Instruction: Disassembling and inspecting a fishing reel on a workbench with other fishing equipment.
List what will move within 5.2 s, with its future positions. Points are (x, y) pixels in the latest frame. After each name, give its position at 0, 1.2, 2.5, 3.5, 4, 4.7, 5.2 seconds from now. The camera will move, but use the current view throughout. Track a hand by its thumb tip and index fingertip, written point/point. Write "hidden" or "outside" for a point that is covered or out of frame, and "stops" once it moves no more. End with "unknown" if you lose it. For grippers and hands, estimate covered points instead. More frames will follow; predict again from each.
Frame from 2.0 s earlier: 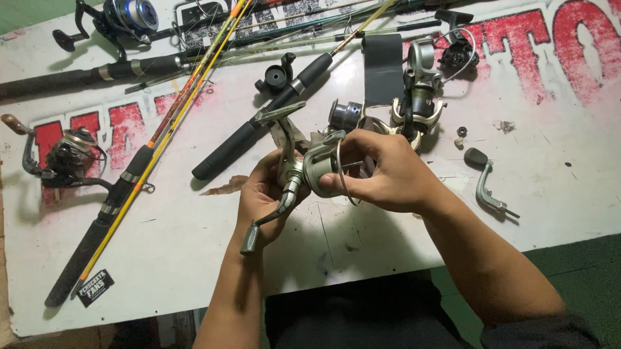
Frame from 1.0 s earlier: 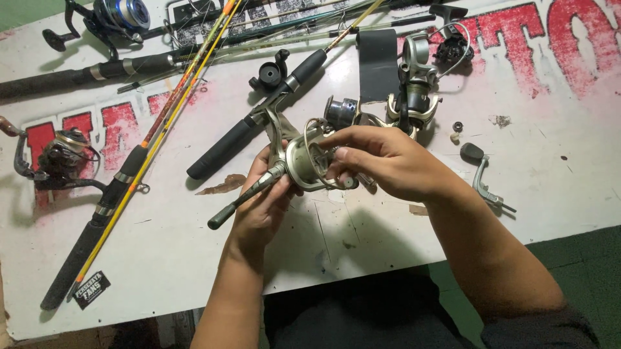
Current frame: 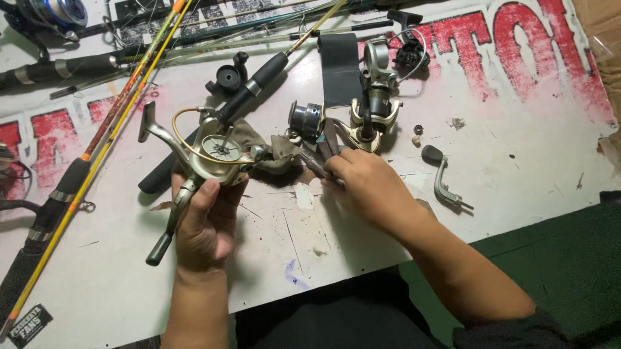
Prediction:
silver spinning reel with gold bail wire: (212, 160) (171, 128) (171, 108) (162, 108) (165, 115) (162, 109) (173, 114)
clear-handled screwdriver: (316, 166) (279, 117) (270, 95) (268, 102) (269, 110) stops
left hand: (211, 184)/(190, 153) (187, 124)/(165, 109) (185, 116)/(159, 101) (172, 104)/(138, 90) (180, 117)/(139, 99) (179, 111)/(133, 91) (191, 116)/(148, 95)
right hand: (336, 191)/(331, 172) (299, 129)/(294, 111) (282, 112)/(274, 102) (281, 118)/(272, 99) (282, 107)/(278, 122) (276, 120)/(277, 110) (280, 111)/(281, 115)

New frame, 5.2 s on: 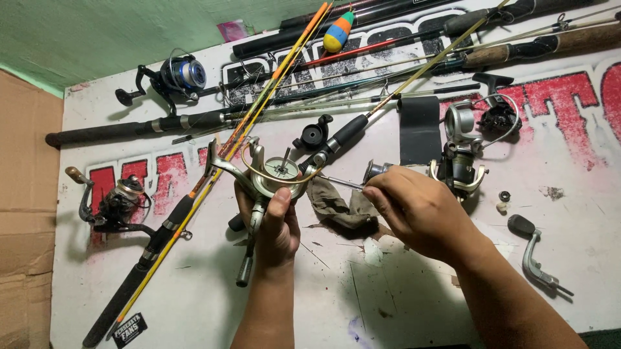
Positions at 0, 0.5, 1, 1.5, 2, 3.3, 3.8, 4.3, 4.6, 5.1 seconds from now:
silver spinning reel with gold bail wire: (272, 180) (261, 196) (272, 201) (290, 206) (295, 212) (295, 210) (298, 210) (313, 216) stops
clear-handled screwdriver: (361, 188) (349, 200) (370, 210) (380, 217) (381, 216) (373, 212) (353, 241) (370, 245) stops
left hand: (286, 184)/(254, 163) (275, 197)/(248, 182) (292, 205)/(264, 189) (306, 214)/(277, 197) (312, 215)/(279, 198) (310, 214)/(279, 199) (312, 215)/(282, 200) (332, 219)/(289, 198) stops
right hand: (366, 188)/(366, 189) (357, 208)/(356, 202) (365, 215)/(363, 205) (376, 226)/(379, 211) (378, 212)/(385, 210) (365, 211)/(372, 207) (356, 239)/(358, 239) (354, 209)/(350, 210) (354, 210)/(352, 202) (347, 211)/(347, 208)

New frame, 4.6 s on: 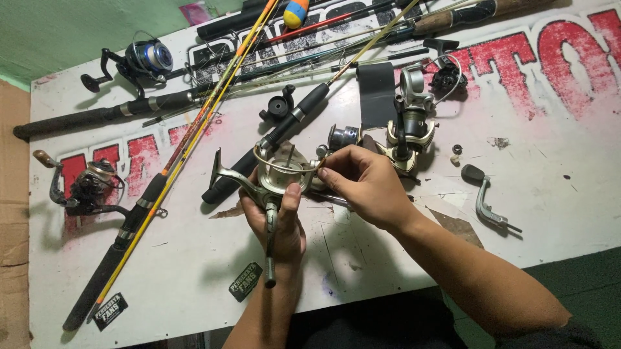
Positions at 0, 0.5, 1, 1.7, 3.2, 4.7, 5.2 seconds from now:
silver spinning reel with gold bail wire: (279, 181) (278, 181) (280, 183) (281, 165) (253, 155) (283, 166) (287, 163)
left hand: (299, 183)/(260, 167) (296, 182)/(259, 168) (299, 183)/(261, 169) (295, 174)/(267, 152) (270, 155)/(242, 140) (292, 173)/(269, 146) (301, 174)/(273, 151)
right hand: (320, 172)/(318, 165) (313, 171)/(313, 170) (314, 176)/(316, 170) (328, 157)/(327, 160) (326, 157)/(324, 147) (335, 167)/(333, 142) (328, 170)/(328, 144)

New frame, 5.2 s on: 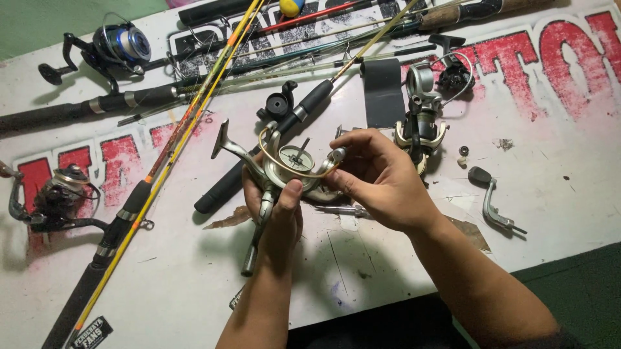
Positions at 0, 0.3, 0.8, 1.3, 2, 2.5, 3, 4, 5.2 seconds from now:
silver spinning reel with gold bail wire: (283, 170) (285, 168) (282, 166) (283, 167) (273, 170) (276, 159) (289, 146) (296, 137) (301, 161)
left hand: (299, 181)/(266, 155) (300, 178)/(263, 153) (297, 173)/(264, 149) (299, 176)/(263, 150) (294, 179)/(254, 153) (302, 167)/(258, 137) (313, 150)/(275, 123) (324, 152)/(263, 118) (300, 163)/(285, 138)
right hand: (330, 177)/(329, 147) (322, 173)/(330, 138) (325, 169)/(329, 145) (329, 173)/(329, 145) (317, 171)/(316, 142) (325, 157)/(323, 132) (340, 144)/(338, 130) (337, 139)/(335, 115) (337, 154)/(330, 120)

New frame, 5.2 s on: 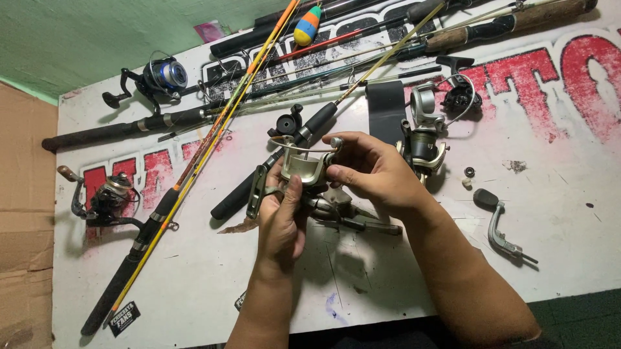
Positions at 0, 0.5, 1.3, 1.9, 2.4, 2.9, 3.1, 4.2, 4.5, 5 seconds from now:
silver spinning reel with gold bail wire: (299, 174) (291, 179) (293, 184) (286, 187) (290, 169) (291, 171) (294, 170) stops
left hand: (296, 177)/(289, 154) (296, 184)/(280, 158) (298, 188)/(274, 162) (296, 193)/(265, 164) (305, 180)/(275, 146) (312, 188)/(277, 151) (312, 191)/(279, 154) (311, 198)/(268, 155) stops
right hand: (330, 170)/(326, 138) (330, 170)/(328, 142) (330, 170)/(328, 147) (325, 179)/(324, 141) (328, 166)/(334, 131) (327, 165)/(334, 135) (330, 168)/(339, 139) (325, 174)/(328, 150) stops

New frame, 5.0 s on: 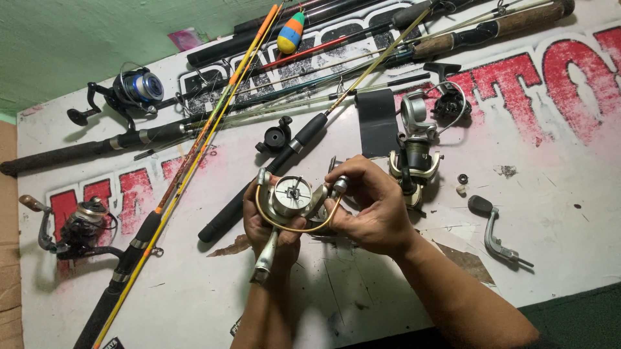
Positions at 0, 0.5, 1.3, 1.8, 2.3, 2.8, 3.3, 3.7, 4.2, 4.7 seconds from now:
left hand: (305, 220)/(261, 179) (297, 211)/(264, 171) (293, 205)/(272, 169) (306, 212)/(269, 177) (280, 202)/(277, 170) (279, 197)/(292, 174) (282, 195)/(293, 172) (280, 198)/(290, 169) (279, 199)/(291, 171) (278, 195)/(280, 163)
right hand: (325, 200)/(327, 178) (321, 194)/(326, 151) (323, 196)/(327, 158) (327, 197)/(329, 160) (320, 201)/(324, 163) (319, 202)/(322, 164) (321, 199)/(321, 161) (321, 202)/(323, 161) (319, 201)/(322, 163) (316, 202)/(318, 159)

